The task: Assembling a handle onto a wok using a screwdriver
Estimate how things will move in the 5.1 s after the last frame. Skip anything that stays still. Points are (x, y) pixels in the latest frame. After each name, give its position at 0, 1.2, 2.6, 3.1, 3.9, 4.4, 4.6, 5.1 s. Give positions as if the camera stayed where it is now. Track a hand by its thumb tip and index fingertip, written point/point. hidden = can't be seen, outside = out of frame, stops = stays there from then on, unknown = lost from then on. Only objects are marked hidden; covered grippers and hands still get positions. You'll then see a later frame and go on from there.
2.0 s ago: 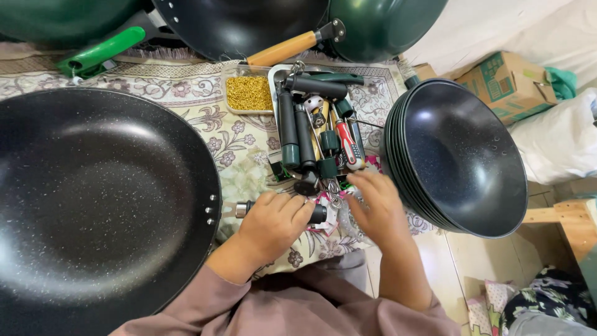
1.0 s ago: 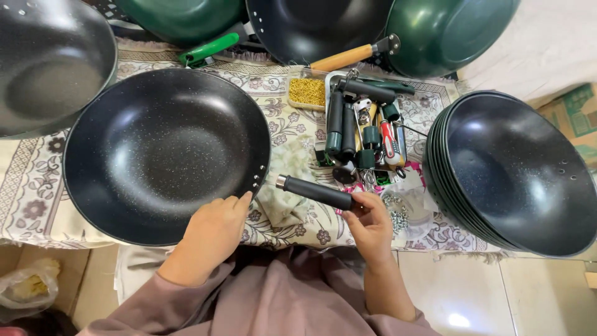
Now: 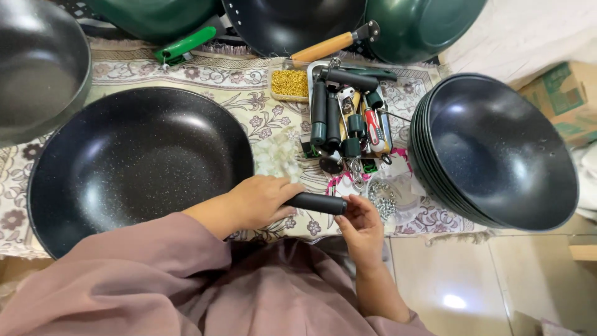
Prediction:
black speckled wok: (142, 177) (135, 172) (137, 175) (127, 178) (126, 178) (123, 176) (125, 176) (116, 183)
black handle grip with metal collar: (308, 202) (307, 199) (306, 188) (304, 190) (301, 190) (300, 188) (300, 188) (289, 169)
left hand: (294, 210)/(302, 184) (307, 209)/(314, 184) (264, 144)/(282, 151) (306, 186)/(309, 173) (305, 202)/(309, 181) (299, 200)/(304, 179) (300, 200)/(302, 178) (280, 179)/(274, 162)
right hand: (336, 217)/(352, 195) (328, 215)/(341, 193) (334, 201)/(343, 180) (333, 201)/(342, 182) (330, 201)/(339, 182) (358, 203)/(364, 187) (362, 203)/(365, 191) (350, 203)/(352, 193)

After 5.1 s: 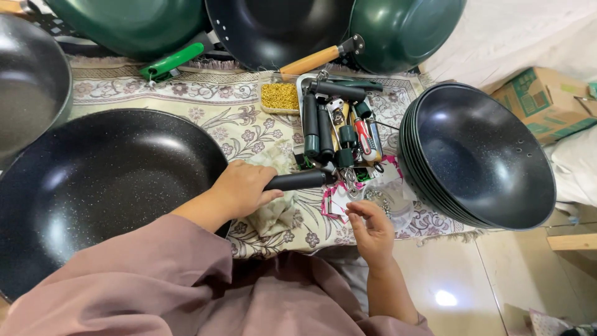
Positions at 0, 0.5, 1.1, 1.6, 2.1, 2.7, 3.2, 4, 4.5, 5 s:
black speckled wok: (110, 207) (108, 206) (104, 205) (103, 211) (111, 204) (118, 195) (117, 194) (111, 203) (115, 197) (117, 194)
black handle grip with metal collar: (287, 182) (288, 186) (288, 198) (288, 196) (288, 197) (289, 197) (289, 196) (288, 196) (287, 202) (286, 213)
dark green end cap with long eye bolt: (344, 158) (344, 158) (344, 158) (344, 158) (344, 158) (344, 158) (345, 154) (367, 168) (398, 249) (391, 251)
left hand: (279, 193)/(272, 176) (281, 197)/(273, 181) (281, 209)/(274, 191) (282, 208)/(276, 189) (281, 208)/(276, 190) (280, 207)/(276, 189) (279, 207)/(276, 188) (281, 207)/(276, 190) (279, 212)/(273, 197) (276, 223)/(272, 205)
right hand: (351, 214)/(352, 204) (333, 197)/(336, 181) (340, 207)/(340, 194) (372, 194)/(372, 184) (378, 161)/(378, 151) (368, 152)/(368, 138) (349, 158)/(352, 144) (365, 179)/(369, 155) (400, 260)/(395, 239) (395, 260)/(381, 242)

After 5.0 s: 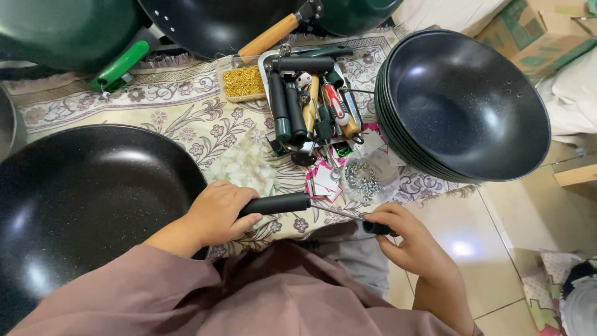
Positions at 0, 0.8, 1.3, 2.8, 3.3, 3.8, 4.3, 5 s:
black speckled wok: (84, 222) (94, 222) (129, 208) (129, 178) (128, 176) (123, 179) (119, 177) (119, 173)
black handle grip with metal collar: (268, 205) (275, 217) (298, 221) (285, 220) (282, 218) (279, 220) (285, 219) (268, 214)
dark green end cap with long eye bolt: (376, 227) (331, 216) (352, 226) (334, 237) (329, 237) (326, 238) (325, 233) (321, 235)
left hand: (259, 217)/(253, 200) (267, 229)/(264, 206) (290, 231)/(287, 209) (221, 227)/(235, 186) (235, 225)/(233, 186) (256, 222)/(232, 186) (288, 238)/(277, 207) (319, 240)/(319, 220)
right hand: (383, 235)/(365, 219) (333, 225)/(327, 211) (352, 235)/(347, 222) (330, 246)/(330, 225) (323, 249)/(325, 219) (324, 244)/(323, 227) (325, 237)/(325, 218) (348, 250)/(354, 230)

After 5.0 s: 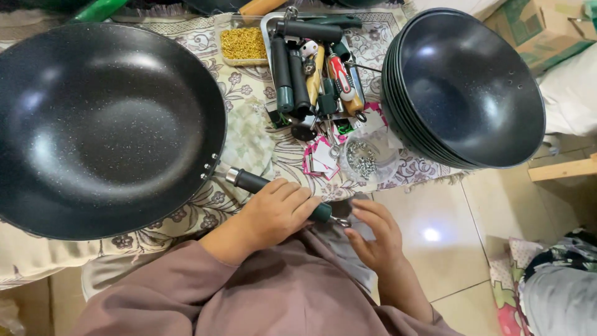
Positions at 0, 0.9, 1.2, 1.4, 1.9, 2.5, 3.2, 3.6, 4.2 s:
right hand: (345, 229)/(353, 209) (337, 217)/(333, 217) (338, 233)/(344, 223) (339, 230)/(342, 220) (335, 234)/(340, 223) (339, 214)/(331, 223) (342, 225)/(332, 225) (333, 230)/(334, 221) (331, 234)/(333, 219)

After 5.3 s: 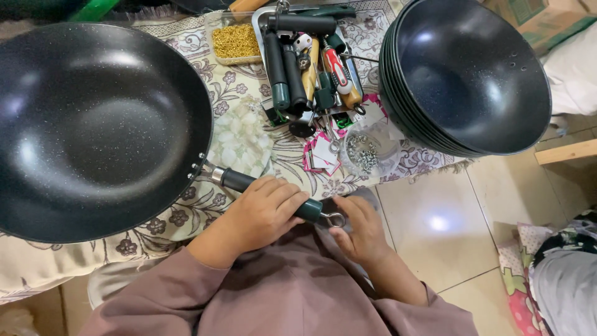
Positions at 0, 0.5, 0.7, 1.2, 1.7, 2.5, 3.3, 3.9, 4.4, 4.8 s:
black speckled wok: (93, 133) (90, 129) (88, 130) (87, 132) (89, 130) (91, 128) (73, 134) (83, 138) stops
black handle grip with metal collar: (253, 186) (255, 186) (254, 186) (254, 186) (253, 186) (254, 185) (252, 192) (263, 194) (273, 191) (273, 191)
left hand: (309, 217)/(308, 193) (309, 217)/(308, 193) (309, 216)/(307, 192) (308, 217)/(307, 193) (308, 216)/(306, 193) (308, 216)/(306, 192) (298, 220)/(296, 193) (254, 202)/(229, 156) (255, 197)/(255, 167) (254, 191)/(241, 173)
right hand: (329, 230)/(334, 198) (337, 214)/(333, 224) (335, 218)/(336, 199) (330, 228)/(330, 213) (329, 233)/(333, 216) (324, 228)/(333, 214) (308, 226)/(315, 203) (318, 227)/(325, 208) (329, 213)/(331, 197) (329, 219)/(328, 197)

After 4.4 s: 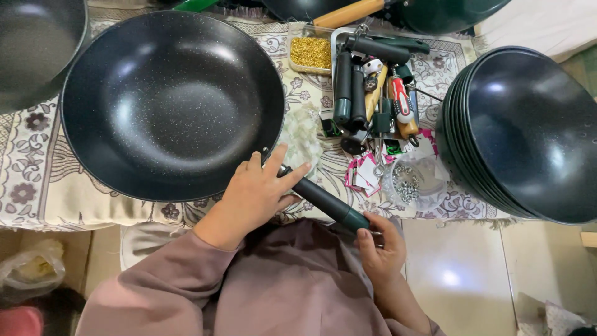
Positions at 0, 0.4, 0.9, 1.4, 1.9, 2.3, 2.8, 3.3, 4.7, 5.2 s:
black speckled wok: (172, 105) (171, 105) (168, 103) (163, 126) (166, 128) (167, 127) (162, 124) (161, 122) (173, 124) (173, 123)
black handle grip with metal collar: (315, 194) (314, 194) (314, 196) (317, 207) (311, 203) (312, 202) (304, 196) stops
left hand: (296, 196)/(306, 167) (297, 190)/(292, 169) (295, 189)/(294, 168) (295, 210)/(298, 179) (294, 210)/(292, 154) (300, 212)/(292, 156) (336, 246)/(362, 214) (344, 236)/(357, 211) (354, 237)/(357, 211) (353, 237)/(356, 211)
right hand: (363, 230)/(367, 215) (360, 237)/(365, 215) (357, 229)/(358, 220) (367, 232)/(363, 232) (366, 230)/(364, 230) (363, 228)/(363, 227) (359, 227)/(359, 224) (368, 250)/(372, 208) (376, 251)/(386, 222) (383, 234)/(372, 242)

